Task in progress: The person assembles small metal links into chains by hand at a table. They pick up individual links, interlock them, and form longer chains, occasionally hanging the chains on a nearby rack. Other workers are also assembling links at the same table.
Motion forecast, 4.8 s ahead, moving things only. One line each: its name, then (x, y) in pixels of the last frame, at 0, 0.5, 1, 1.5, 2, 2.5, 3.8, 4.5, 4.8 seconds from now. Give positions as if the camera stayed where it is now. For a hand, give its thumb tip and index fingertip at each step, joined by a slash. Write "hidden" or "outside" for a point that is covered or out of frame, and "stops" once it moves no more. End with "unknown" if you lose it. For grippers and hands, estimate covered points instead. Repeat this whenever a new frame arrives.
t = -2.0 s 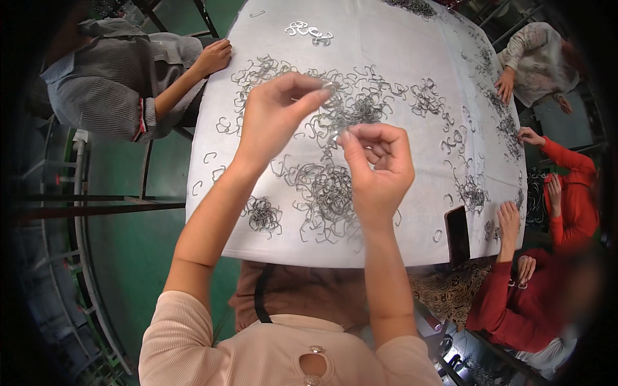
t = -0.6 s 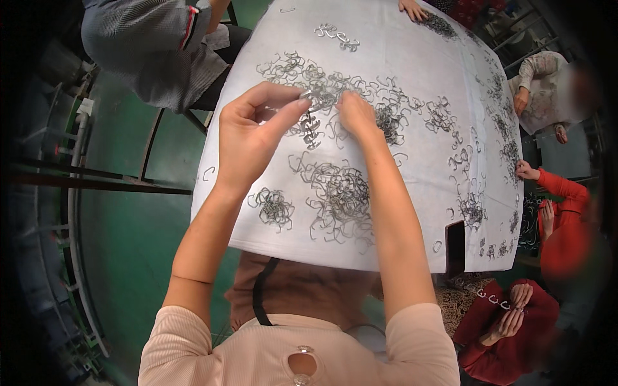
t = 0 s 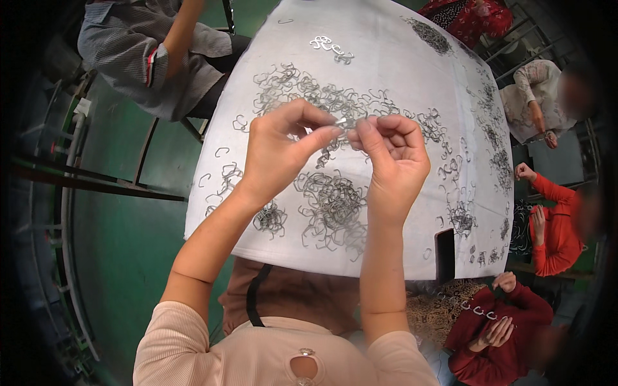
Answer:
chain of metal links and hooks: (330, 147) (400, 136) (415, 132) (404, 133) (414, 148) (410, 153) (309, 107) (306, 97) (321, 124)
dark wire hook: (361, 118) (440, 143) (446, 135) (434, 130) (443, 147) (441, 146) (310, 83) hidden hidden
shiny C-shaped link: hidden hidden hidden hidden hidden (353, 86) (317, 55) (313, 59) (341, 77)
left hand: (333, 132)/(328, 125) (335, 64)/(335, 62) (336, 63)/(337, 63) (342, 75)/(344, 69) (338, 79)/(336, 73) (358, 81)/(354, 78) (295, 62)/(297, 53) (287, 66)/(293, 58) (334, 84)/(336, 79)
right hand: (363, 124)/(377, 120) (430, 149)/(460, 150) (441, 141)/(466, 143) (434, 138)/(452, 136) (442, 155)/(462, 155) (441, 152)/(459, 150) (368, 153)/(372, 148) (364, 123)/(367, 121) (392, 95)/(399, 92)

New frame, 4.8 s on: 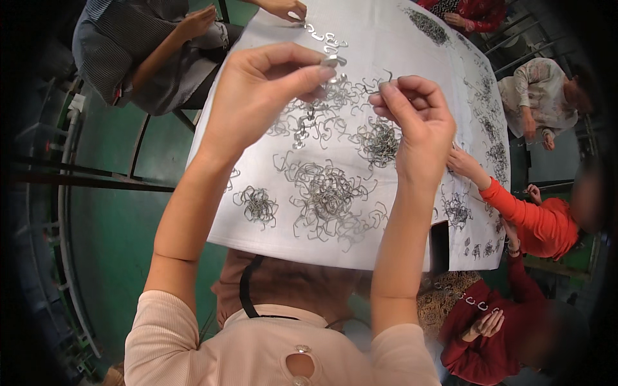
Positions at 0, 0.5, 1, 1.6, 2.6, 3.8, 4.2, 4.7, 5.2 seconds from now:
chain of metal links and hooks: (311, 114) (351, 117) (416, 77) (455, 108) (387, 57) (362, 55) (405, 51) (449, 66) (437, 69)
shiny C-shaped link: (333, 66) (378, 80) (440, 64) (478, 100) (392, 46) (367, 44) (405, 51) (447, 66) hidden
dark wire hook: (383, 82) (408, 79) (464, 63) (502, 100) (408, 32) (380, 28) (423, 43) (463, 66) hidden
shiny C-shaped link: hidden hidden hidden hidden (422, 14) (389, 5) (434, 22) (476, 50) (459, 41)
dark wire hook: hidden hidden hidden hidden hidden (416, 12) (465, 7) (507, 45) (474, 32)
left hand: (325, 73)/(328, 68) (367, 91)/(365, 85) (352, 27)/(354, 25) (328, 45)/(325, 44) (401, 14)/(400, 11) (372, 11)/(372, 4) (347, 15)/(346, 13) (323, 49)/(320, 44) outside
right hand: (387, 85)/(394, 82) (409, 88)/(424, 91) (463, 68)/(479, 74) (505, 110)/(515, 108) (412, 36)/(422, 40) (421, 21)/(437, 17) (461, 20)/(481, 21) (506, 64)/(522, 54) (477, 37)/(498, 43)

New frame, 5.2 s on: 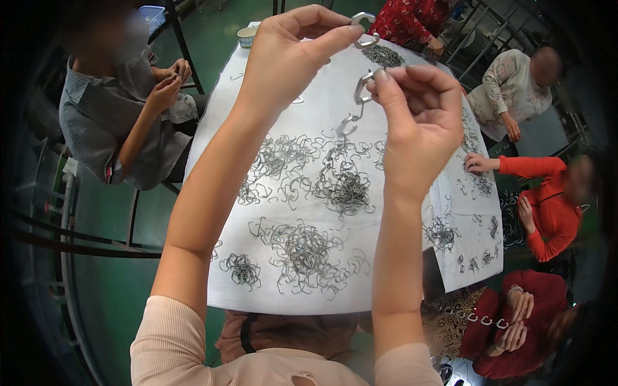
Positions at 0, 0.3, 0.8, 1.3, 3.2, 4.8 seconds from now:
chain of metal links and hooks: (348, 127) (321, 125) (276, 126) (280, 123) (452, 237) hidden
shiny C-shaped link: (364, 88) (336, 82) (277, 126) (286, 85) hidden hidden
dark wire hook: (379, 70) (355, 53) (283, 106) (296, 57) hidden hidden
shiny C-shaped link: (364, 30) (364, 28) (286, 84) (302, 32) hidden hidden
left hand: (351, 33)/(349, 30) (348, 31)/(346, 30) (280, 22)/(281, 22) (288, 27)/(293, 26) (291, 88)/(294, 86) unknown
right hand: (382, 76)/(408, 69) (351, 66)/(376, 57) (330, 158)/(332, 154) (340, 103)/(339, 100) unknown

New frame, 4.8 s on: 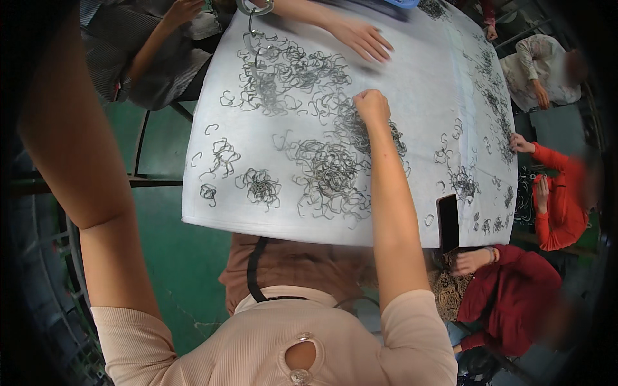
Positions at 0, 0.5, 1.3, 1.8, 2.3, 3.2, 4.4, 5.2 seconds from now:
chain of metal links and hooks: hidden hidden (198, 94) (107, 133) (85, 147) (120, 151) (132, 153) (128, 164)
right hand: (355, 98)/(358, 100) (361, 86)/(365, 86) unknown

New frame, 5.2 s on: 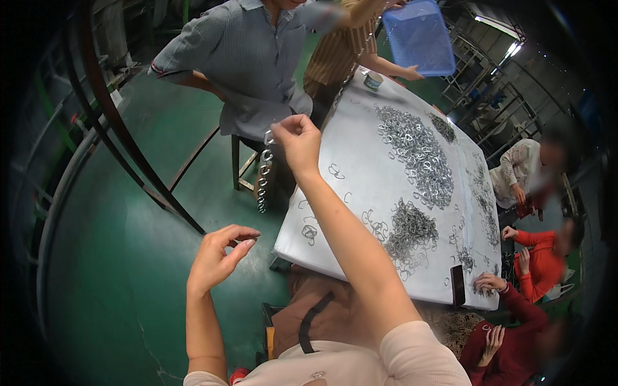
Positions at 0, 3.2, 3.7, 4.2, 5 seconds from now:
chain of metal links and hooks: (265, 171) hidden hidden (497, 321) (449, 313)
left hand: (249, 242)/(255, 235) (410, 278)/(407, 280) (422, 278)/(420, 280) (450, 276)/(449, 275) (440, 314)/(447, 310)

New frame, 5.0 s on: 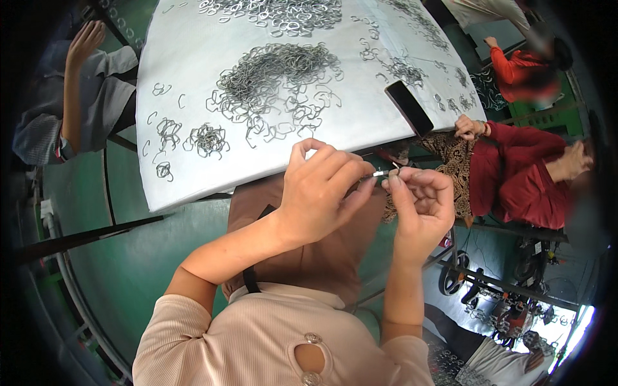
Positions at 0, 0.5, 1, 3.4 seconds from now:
chain of metal links and hooks: (377, 175) (337, 177) (307, 177) (511, 273)
left hand: (363, 179)/(367, 171) (325, 184)/(328, 175) (316, 194)/(316, 182) (339, 147)/(368, 136)
right hand: (394, 180)/(412, 174) (318, 123)/(319, 119) (275, 84)/(268, 83) unknown

